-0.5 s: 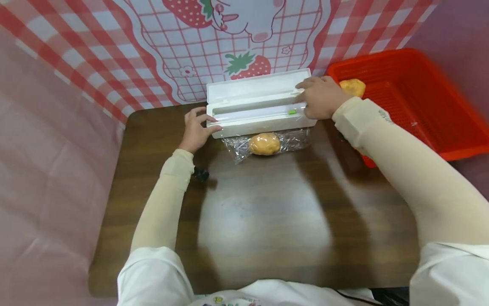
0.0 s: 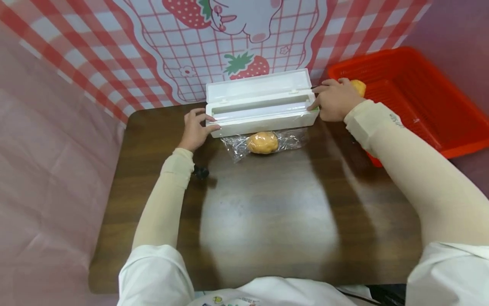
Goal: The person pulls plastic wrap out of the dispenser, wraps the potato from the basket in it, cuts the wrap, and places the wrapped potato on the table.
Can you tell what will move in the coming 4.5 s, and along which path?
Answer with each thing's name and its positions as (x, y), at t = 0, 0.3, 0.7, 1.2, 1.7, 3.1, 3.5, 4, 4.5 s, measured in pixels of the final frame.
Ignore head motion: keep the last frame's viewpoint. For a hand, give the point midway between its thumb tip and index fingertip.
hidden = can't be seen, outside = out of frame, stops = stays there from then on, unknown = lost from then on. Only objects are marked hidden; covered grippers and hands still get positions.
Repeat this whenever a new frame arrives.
yellow potato: (263, 143) (263, 143) (257, 138) (262, 140) (266, 146) (263, 161) (262, 158) (266, 160) (266, 156)
clear plastic wrap sheet: (265, 143) (265, 143) (257, 140) (262, 140) (266, 146) (260, 162) (262, 158) (266, 160) (266, 156)
left hand: (222, 126) (222, 124) (220, 117) (266, 141) (268, 146) (268, 149) (267, 148) (264, 159) (259, 158)
right hand: (318, 109) (299, 113) (266, 140) (266, 138) (269, 145) (271, 160) (270, 158) (270, 160) (276, 157)

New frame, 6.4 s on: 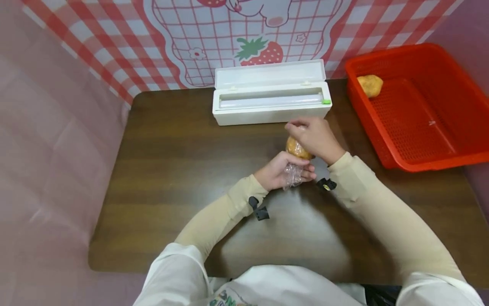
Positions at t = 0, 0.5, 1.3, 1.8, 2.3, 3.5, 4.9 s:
yellow potato: (299, 148) (315, 152) (297, 167) (292, 168) (288, 170) (280, 160) (274, 151)
clear plastic wrap sheet: (296, 158) (313, 160) (297, 169) (294, 170) (288, 170) (280, 160) (273, 151)
left hand: (314, 162) (300, 161) (304, 172) (301, 157) (294, 151) (281, 139) (274, 147)
right hand: (293, 123) (309, 130) (294, 134) (289, 133) (292, 137) (287, 134) (282, 146)

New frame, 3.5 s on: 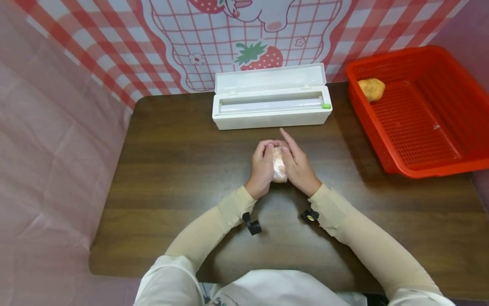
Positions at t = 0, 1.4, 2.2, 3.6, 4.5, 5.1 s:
yellow potato: (279, 165) (273, 156) (243, 150) (175, 121) stops
clear plastic wrap sheet: (279, 165) (272, 156) (241, 150) (174, 122) stops
left hand: (280, 144) (273, 151) (243, 146) (177, 119) unknown
right hand: (286, 138) (282, 150) (296, 146) (295, 151) (303, 120) (302, 108)

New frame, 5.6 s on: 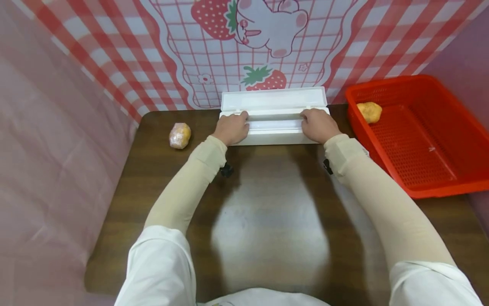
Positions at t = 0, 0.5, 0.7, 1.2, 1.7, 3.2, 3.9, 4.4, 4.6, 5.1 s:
clear plastic wrap sheet: (275, 127) (275, 124) (275, 125) (276, 124) (276, 122) (276, 118) (276, 115) (279, 113) (279, 111) (280, 107)
left hand: (252, 121) (251, 127) (250, 125) (242, 124) (242, 119) (238, 109) (237, 105) (238, 103) (237, 101) (235, 94)
right hand: (305, 119) (309, 122) (309, 121) (316, 118) (318, 117) (322, 108) (323, 104) (325, 104) (326, 100) (331, 92)

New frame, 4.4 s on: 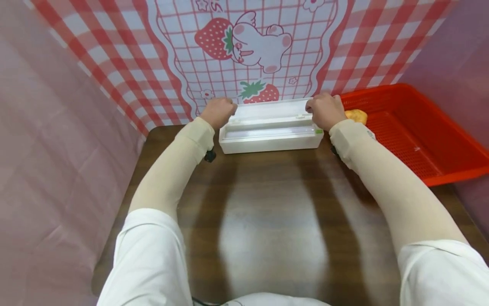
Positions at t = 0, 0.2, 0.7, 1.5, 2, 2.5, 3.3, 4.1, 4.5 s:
clear plastic wrap sheet: (273, 121) (272, 118) (273, 115) (270, 107) (268, 103) (268, 96) (267, 89) (266, 83) (266, 76)
left hand: (236, 113) (235, 111) (233, 105) (229, 94) (225, 85) (222, 74) (217, 57) (211, 38) (209, 28)
right hand: (313, 111) (314, 108) (317, 100) (317, 84) (318, 74) (319, 63) (324, 45) (330, 25) (330, 14)

